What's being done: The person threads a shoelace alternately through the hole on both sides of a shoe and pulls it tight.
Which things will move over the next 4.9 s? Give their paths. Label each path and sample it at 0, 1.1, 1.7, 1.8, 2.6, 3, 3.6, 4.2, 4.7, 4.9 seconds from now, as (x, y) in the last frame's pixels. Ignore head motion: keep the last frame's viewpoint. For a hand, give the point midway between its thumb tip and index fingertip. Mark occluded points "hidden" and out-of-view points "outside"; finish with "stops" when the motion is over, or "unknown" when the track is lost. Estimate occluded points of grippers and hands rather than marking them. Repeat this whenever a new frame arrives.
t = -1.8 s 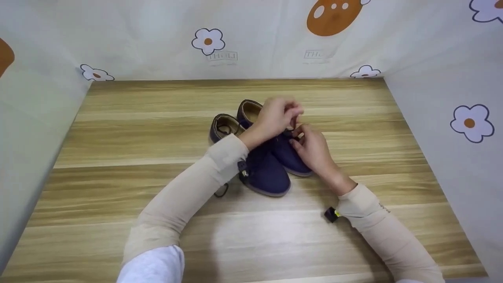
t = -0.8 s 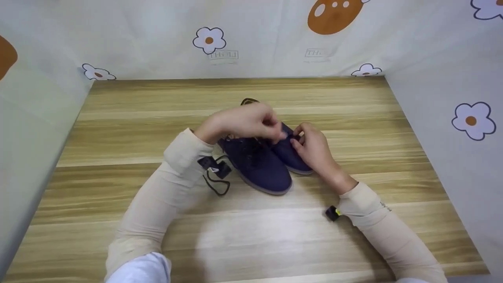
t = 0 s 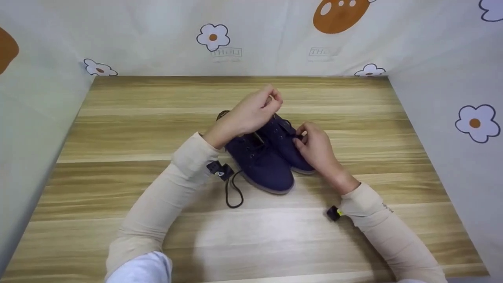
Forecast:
black shoelace: (283, 119) (281, 123) (284, 122) (283, 122) (283, 122) (283, 123) (282, 124) (280, 126) (277, 109) (270, 100)
left hand: (279, 106) (273, 128) (268, 132) (264, 129) (272, 130) (268, 130) (274, 129) (275, 134) (275, 93) (257, 62)
right hand: (294, 138) (290, 137) (281, 138) stops

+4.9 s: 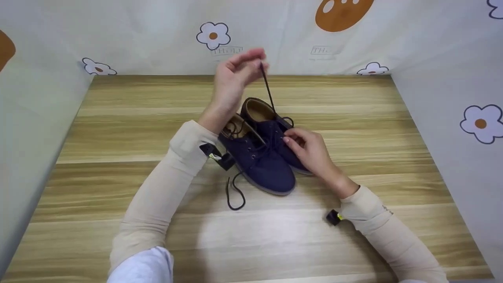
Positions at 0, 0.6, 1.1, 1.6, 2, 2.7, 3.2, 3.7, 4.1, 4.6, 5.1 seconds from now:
black shoelace: (271, 101) (276, 112) (275, 111) (273, 112) (273, 111) (269, 105) (274, 114) (261, 120) (235, 191) (276, 102) (274, 115)
left hand: (258, 61) (264, 117) (258, 100) (245, 117) (248, 111) (263, 78) (263, 123) (237, 166) (229, 182) (288, 70) (287, 108)

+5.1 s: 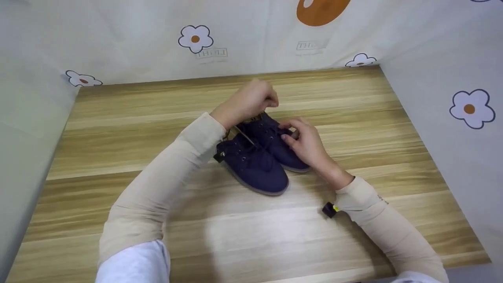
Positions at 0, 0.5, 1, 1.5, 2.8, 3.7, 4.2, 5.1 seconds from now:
black shoelace: (263, 115) (276, 125) (279, 125) (280, 125) (282, 119) (264, 110) (254, 106) (260, 113)
left hand: (274, 107) (271, 124) (271, 125) (278, 116) (274, 113) unknown

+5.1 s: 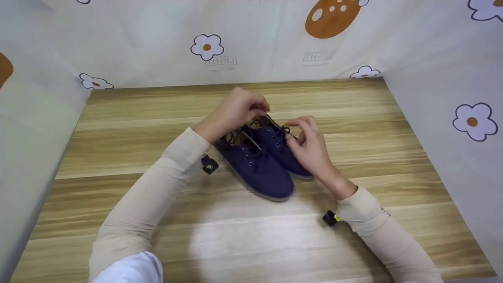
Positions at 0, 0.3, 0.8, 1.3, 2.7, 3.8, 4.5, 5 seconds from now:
black shoelace: (267, 119) (267, 125) (266, 124) (264, 123) (266, 127) (258, 109) (274, 131) (267, 120)
navy blue shoe: (278, 145) (271, 140) (271, 138) (271, 138) (272, 138) (272, 138) (275, 140) (271, 137)
left hand: (264, 111) (267, 125) (265, 120) (260, 122) (262, 128) (263, 132) (272, 134) unknown
right hand: (281, 132) (266, 138) stops

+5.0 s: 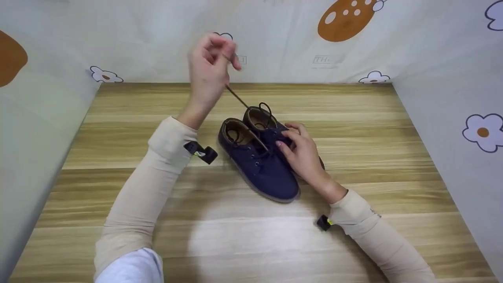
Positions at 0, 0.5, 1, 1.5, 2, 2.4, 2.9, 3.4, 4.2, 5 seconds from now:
black shoelace: (275, 121) (269, 110) (273, 106) (277, 111) (269, 114) (283, 127) (283, 126) (282, 129) (284, 116) (273, 119)
navy blue shoe: (278, 138) (280, 138) (280, 140) (281, 143) (283, 146) stops
right hand: (275, 140) (280, 131) (279, 131) (281, 131) (283, 130) (289, 130) stops

